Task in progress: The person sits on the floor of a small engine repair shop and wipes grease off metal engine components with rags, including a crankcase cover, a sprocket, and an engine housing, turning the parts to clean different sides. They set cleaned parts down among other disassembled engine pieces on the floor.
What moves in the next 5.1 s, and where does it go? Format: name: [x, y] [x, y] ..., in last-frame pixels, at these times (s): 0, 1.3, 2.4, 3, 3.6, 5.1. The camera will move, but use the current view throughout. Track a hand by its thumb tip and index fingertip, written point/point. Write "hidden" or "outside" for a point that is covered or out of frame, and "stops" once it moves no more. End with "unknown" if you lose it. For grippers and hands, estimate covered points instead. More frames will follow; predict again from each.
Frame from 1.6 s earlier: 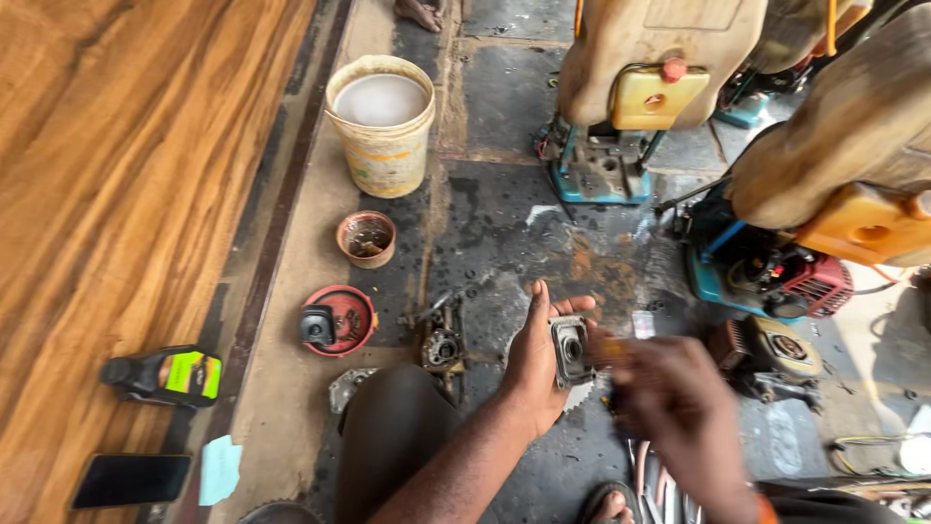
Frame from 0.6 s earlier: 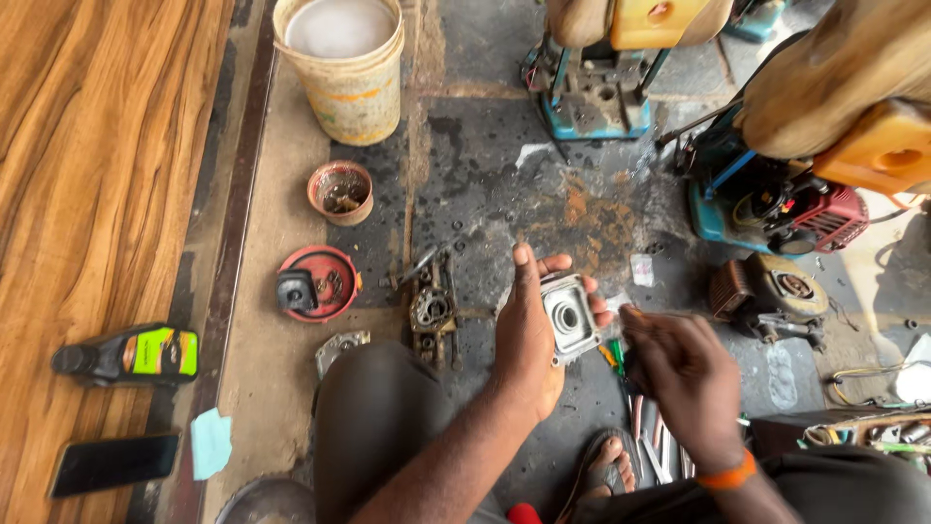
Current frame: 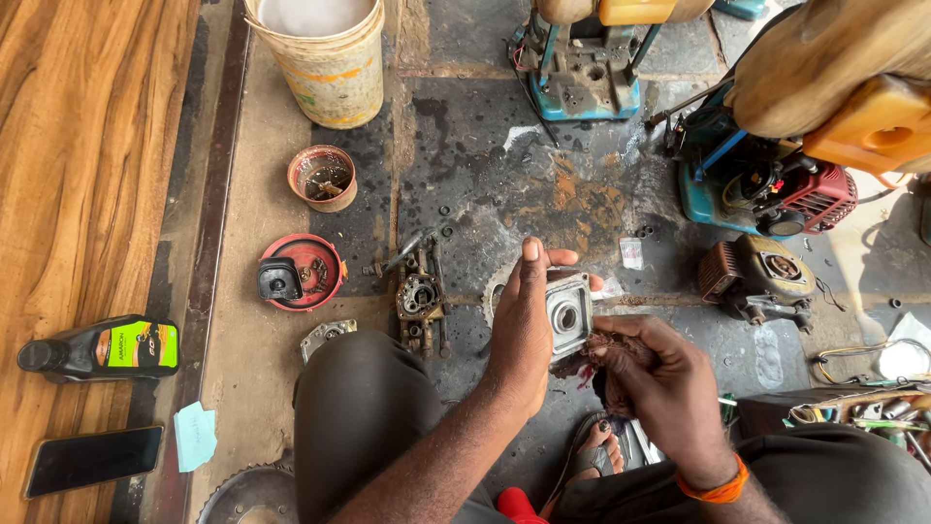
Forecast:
square silver crankcase cover: [566, 316] [555, 313] [576, 321] [576, 321] [572, 322] [581, 376]
dirty brown rag: [611, 364] [609, 394] [607, 394] [611, 377] [608, 381] [634, 392]
left hand: [526, 248]/[572, 263] [509, 248]/[557, 263] [537, 257]/[578, 269] [539, 260]/[578, 269] [531, 258]/[572, 270] [580, 286]/[610, 342]
right hand: [604, 350]/[599, 326] [592, 364]/[603, 346] [595, 358]/[592, 349] [602, 351]/[608, 338] stops

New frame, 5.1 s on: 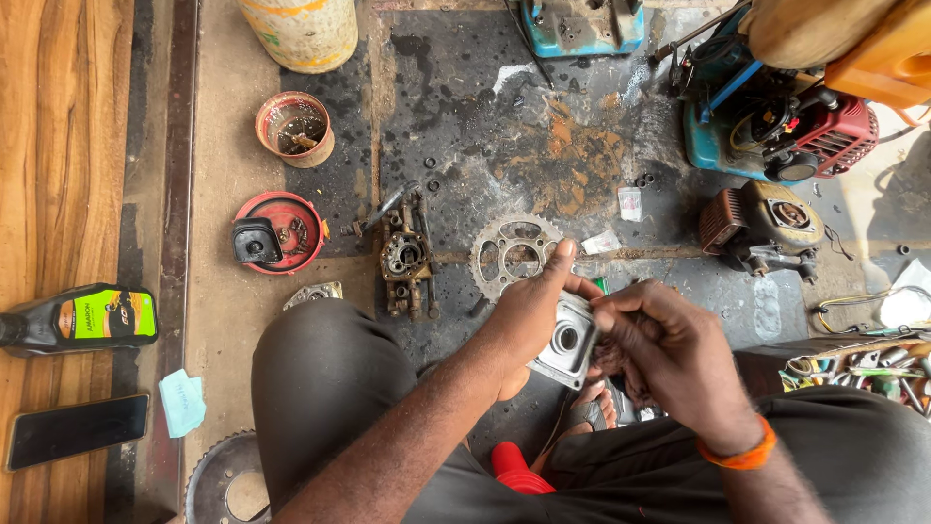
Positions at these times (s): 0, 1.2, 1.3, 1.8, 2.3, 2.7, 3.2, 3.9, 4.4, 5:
square silver crankcase cover: [566, 341] [567, 338] [564, 337] [560, 346] [561, 349] [559, 339] [553, 322] [564, 335] stops
dirty brown rag: [623, 357] [627, 353] [622, 358] [610, 371] [598, 385] [638, 349] [643, 351] [620, 354] [623, 359] [604, 362]
left hand: [565, 243]/[599, 303] [564, 243]/[598, 301] [559, 239]/[595, 300] [563, 240]/[600, 307] [566, 243]/[599, 312] [557, 230]/[595, 298] [530, 218]/[583, 273] [561, 238]/[595, 290] stops
right hand: [602, 321]/[597, 306] [605, 346]/[603, 308] [597, 360]/[596, 316] [599, 398]/[569, 371] [605, 368]/[610, 343] [652, 324]/[659, 309] [601, 353]/[613, 296] [586, 355]/[595, 305] [583, 366]/[597, 308] [607, 334]/[604, 310]

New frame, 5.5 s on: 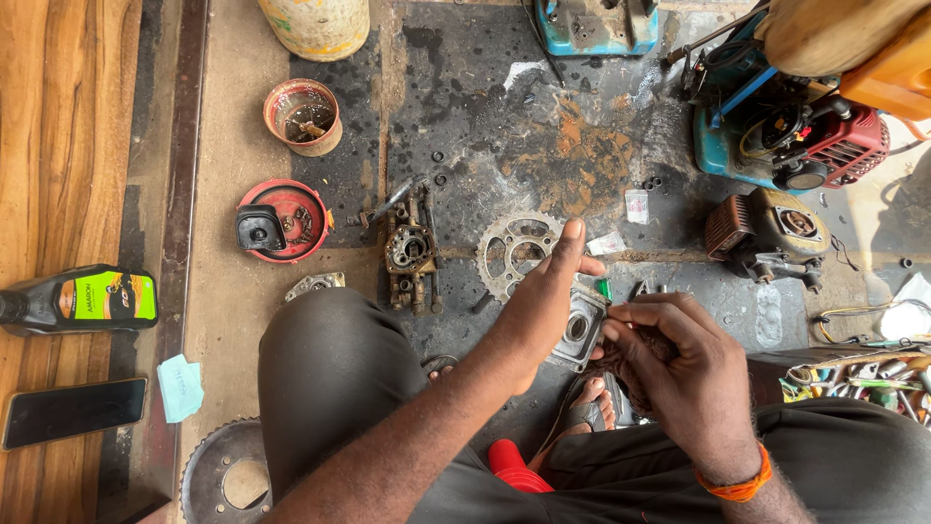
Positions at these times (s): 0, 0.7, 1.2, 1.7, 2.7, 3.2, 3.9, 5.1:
square silver crankcase cover: [579, 326] [590, 344] hidden hidden [561, 289] [582, 314] hidden hidden
dirty brown rag: [640, 352] [646, 345] [644, 345] [641, 350] [739, 314] [623, 345] stops
left hand: [567, 230]/[602, 279] [592, 250]/[604, 297] [595, 247]/[596, 291] [610, 259]/[580, 279] [533, 190]/[601, 233] [569, 232]/[622, 286] [578, 237]/[603, 265] [586, 243]/[608, 244]
right hand: [609, 333]/[619, 313] [623, 332]/[636, 319] [631, 329]/[648, 315] [633, 336]/[649, 318] [766, 274]/[790, 250] [589, 346]/[606, 306] [590, 335]/[602, 303] [593, 339]/[610, 306]

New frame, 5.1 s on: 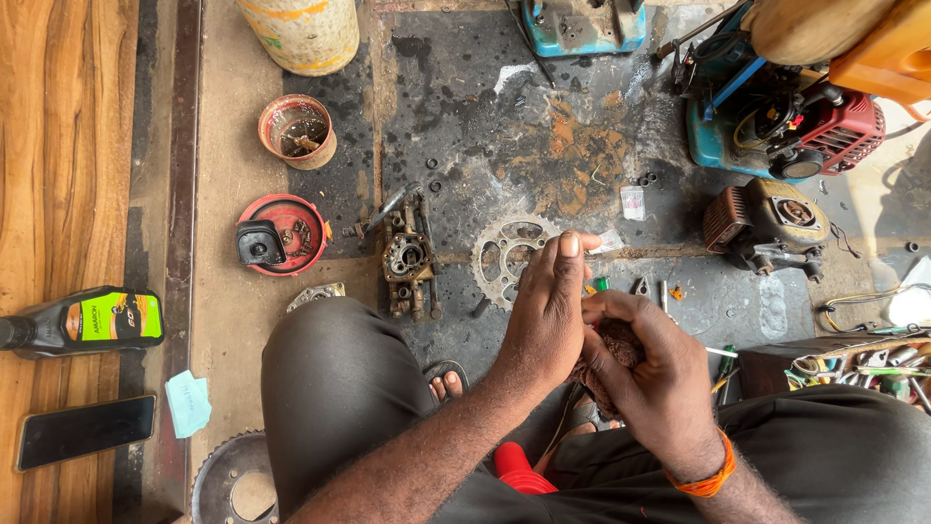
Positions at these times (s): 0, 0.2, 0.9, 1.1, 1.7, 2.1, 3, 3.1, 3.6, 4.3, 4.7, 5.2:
square silver crankcase cover: hidden hidden [574, 279] [570, 280] [559, 283] [552, 286] [555, 300] [559, 298] [562, 307] [559, 308] stops
dirty brown rag: [614, 352] [608, 358] [596, 367] [599, 367] [620, 351] [585, 393] [583, 376] [584, 378] [590, 371] [589, 375] [589, 379] [575, 392]
left hand: [567, 246]/[593, 245] [563, 244]/[592, 243] [546, 235]/[586, 239] [552, 238]/[588, 235] [572, 248]/[596, 234] [507, 213]/[568, 225] [499, 227]/[572, 245] [502, 228]/[572, 247] [504, 231]/[572, 256] [508, 239]/[565, 270] [499, 238]/[559, 270] [499, 242]/[559, 270]
right hand: [582, 341]/[597, 307] [579, 345]/[591, 318] [575, 341]/[584, 320] [580, 336]/[582, 315] [583, 340]/[596, 323] [575, 383]/[584, 368] [567, 348]/[568, 328] [561, 349]/[562, 331] [566, 354]/[569, 333] [559, 351]/[563, 339] [573, 350]/[578, 337] [560, 353]/[559, 338]

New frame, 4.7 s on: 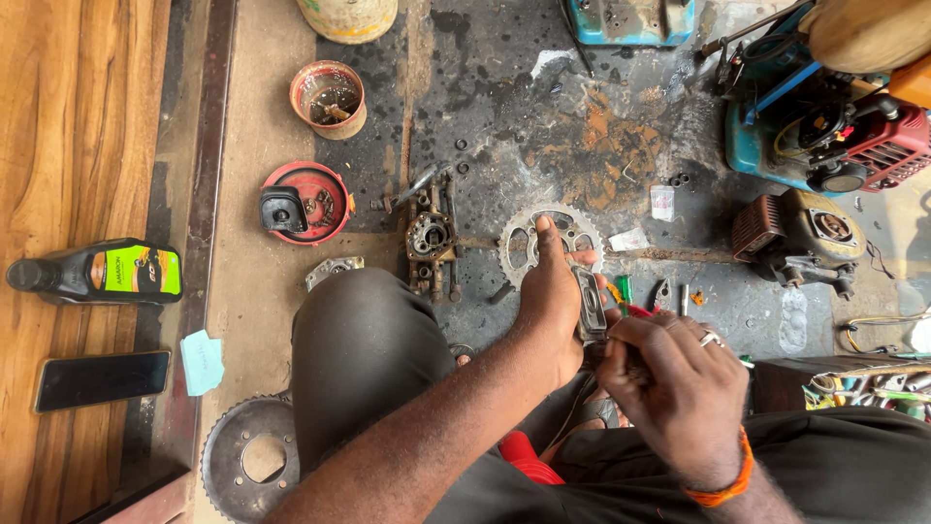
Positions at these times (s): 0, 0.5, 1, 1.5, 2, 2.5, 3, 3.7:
dirty brown rag: [628, 373] [606, 385] [612, 380] [622, 369] hidden hidden hidden [640, 370]
right hand: [613, 343]/[620, 330] [594, 345]/[594, 330] [606, 354]/[605, 332] [602, 360]/[609, 338] unknown

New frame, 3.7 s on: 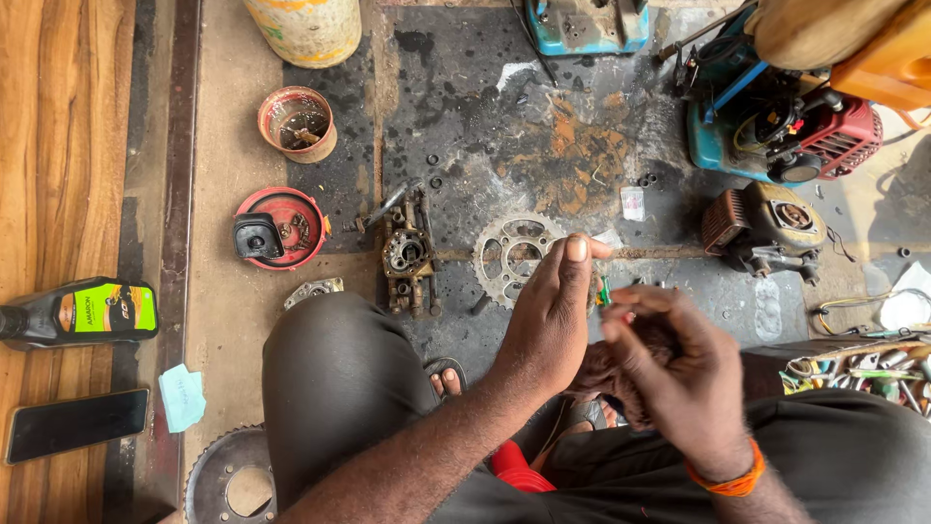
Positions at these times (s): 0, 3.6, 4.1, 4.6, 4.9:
left hand: [574, 247]/[600, 254] [559, 193]/[609, 230] [587, 238]/[600, 263] [604, 315]/[619, 244] [607, 303]/[600, 261]

